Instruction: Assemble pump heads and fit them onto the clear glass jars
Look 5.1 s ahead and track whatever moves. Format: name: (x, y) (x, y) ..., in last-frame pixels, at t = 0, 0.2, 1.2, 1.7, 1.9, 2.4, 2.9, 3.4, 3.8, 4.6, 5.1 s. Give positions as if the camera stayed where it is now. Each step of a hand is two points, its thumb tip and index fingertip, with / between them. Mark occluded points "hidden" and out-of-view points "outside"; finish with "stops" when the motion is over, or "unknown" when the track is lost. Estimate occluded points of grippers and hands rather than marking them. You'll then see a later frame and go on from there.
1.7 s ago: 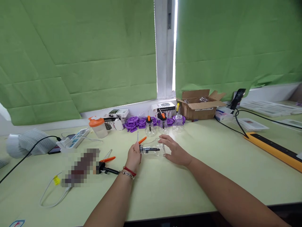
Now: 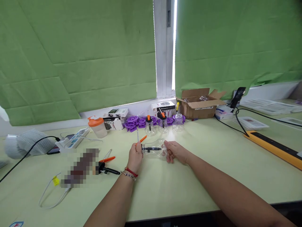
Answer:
right hand: (164, 141)/(163, 152) (166, 139)/(166, 154) (167, 137)/(162, 139) (166, 139)/(166, 155) (166, 139)/(161, 142) (165, 142)/(165, 153) (163, 146)/(161, 143) (164, 146)/(160, 139) (165, 141)/(162, 153) (162, 148)/(162, 144) (161, 148)/(159, 140)

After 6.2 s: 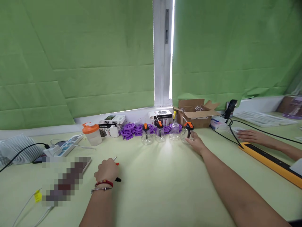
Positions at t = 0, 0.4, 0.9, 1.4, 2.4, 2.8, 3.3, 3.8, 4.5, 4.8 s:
black pump head with orange lever: (113, 173) (124, 171) (123, 172) (125, 161) (137, 162) (137, 162) (139, 163) (139, 162) (138, 160) (138, 160)
clear glass jar: (175, 131) (175, 131) (174, 131) (173, 130) (151, 161) (151, 162) (153, 164) (153, 165) (152, 159) (153, 162)
left hand: (114, 168)/(113, 166) (126, 162)/(123, 164) (127, 164)/(120, 168) (129, 154)/(125, 157) (141, 155)/(141, 158) (142, 158)/(143, 160) (143, 160)/(145, 159) (142, 159)/(145, 157) stops
right hand: (186, 138)/(188, 132) (185, 136)/(195, 127) (170, 138)/(180, 130) (169, 136)/(179, 129) (163, 166)/(152, 153) (162, 167)/(153, 152) (160, 173)/(156, 155) (159, 174)/(156, 154) (161, 159)/(159, 147) (164, 149)/(161, 161)

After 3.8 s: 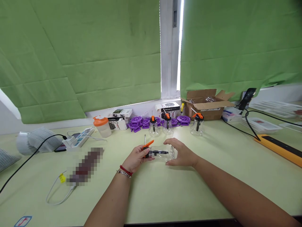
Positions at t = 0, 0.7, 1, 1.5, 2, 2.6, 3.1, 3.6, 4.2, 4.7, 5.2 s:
black pump head with orange lever: (149, 151) (147, 150) (147, 150) (146, 149) (147, 149) (146, 149) (148, 148) (147, 148) (148, 148) (163, 137) (180, 119)
clear glass jar: (162, 153) (162, 148) (164, 151) (162, 149) (162, 148) (162, 148) (164, 150) (163, 149) (164, 147) (170, 139) (179, 128)
left hand: (151, 149)/(153, 147) (150, 148)/(150, 145) (150, 148)/(151, 146) (150, 149)/(151, 145) (150, 148)/(150, 145) (150, 148)/(149, 146) (151, 150)/(151, 145) (151, 149)/(151, 146) (151, 148)/(151, 146) (152, 148)/(149, 141) (150, 145)/(147, 144)
right hand: (168, 163)/(164, 145) (170, 149)/(167, 138) (172, 140)/(169, 152) (170, 148)/(167, 145) (171, 148)/(167, 140) (169, 150)/(166, 138) (171, 139)/(168, 151) (168, 149)/(166, 140) (168, 144)/(166, 138) (169, 144)/(169, 131) (177, 132)/(183, 124)

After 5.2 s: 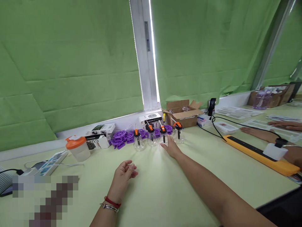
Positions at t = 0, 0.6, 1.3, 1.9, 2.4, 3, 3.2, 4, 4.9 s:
clear glass jar: (139, 143) (139, 143) (139, 143) (139, 143) (139, 143) (139, 144) (141, 155) (146, 191) (132, 186)
black pump head with orange lever: (137, 134) (137, 134) (137, 134) (137, 134) (137, 134) (137, 135) (138, 144) (140, 166) (130, 164)
left hand: (135, 164)/(133, 162) (134, 166)/(128, 161) (132, 170)/(125, 162) unknown
right hand: (162, 143)/(167, 134) (163, 141)/(171, 131) (156, 164)/(159, 151) (156, 165)/(159, 152) (157, 162)/(159, 149) (157, 166)/(156, 155) (158, 159)/(157, 151) (158, 143)/(158, 150) (149, 153)/(151, 157)

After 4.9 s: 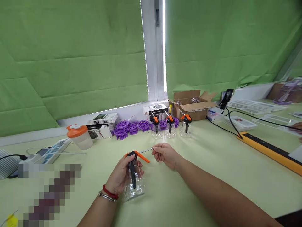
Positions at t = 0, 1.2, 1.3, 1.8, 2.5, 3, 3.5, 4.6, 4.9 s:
clear glass jar: (134, 182) (129, 182) (127, 182) (132, 184) (122, 175) (125, 178) (147, 171) (149, 165) (145, 160)
black pump head with orange lever: (132, 159) (132, 159) (132, 160) (133, 161) (119, 152) (122, 154) (131, 155) (131, 163) (127, 162)
tiny brass nozzle tip: hidden (153, 149) (153, 149) (153, 151) (142, 147) (145, 145) stops
left hand: (135, 155)/(137, 158) (133, 153)/(138, 159) (132, 153)/(138, 159) (133, 154)/(138, 161) (117, 150)/(125, 149) (123, 150)/(129, 152) (123, 153)/(129, 147) (131, 153)/(130, 161) (128, 152)/(129, 160)
right hand: (153, 147)/(154, 150) (152, 151)/(155, 148) (152, 151)/(155, 147) (152, 150)/(153, 152) (143, 147)/(145, 146) (147, 142)/(149, 145) (149, 175)/(148, 159) (156, 161)/(151, 153) (155, 168)/(151, 150)

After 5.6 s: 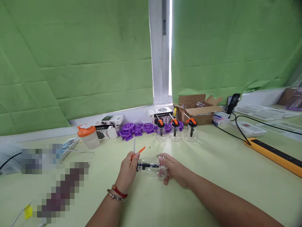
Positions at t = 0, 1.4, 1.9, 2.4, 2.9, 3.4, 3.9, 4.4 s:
clear glass jar: (155, 166) (187, 137) (213, 133) (211, 134) (210, 135) stops
black pump head with orange lever: (138, 163) (128, 159) (130, 160) (134, 163) (146, 166) (152, 160) (148, 161) (151, 161)
left hand: (139, 153)/(136, 162) (127, 149)/(127, 159) (130, 149)/(129, 160) (135, 152)/(132, 161) (144, 156)/(145, 167) (150, 165)/(149, 151) (146, 158)/(144, 151) (164, 179)/(148, 147)
right hand: (161, 160)/(157, 154) (183, 145)/(185, 129) (206, 137)/(218, 136) unknown

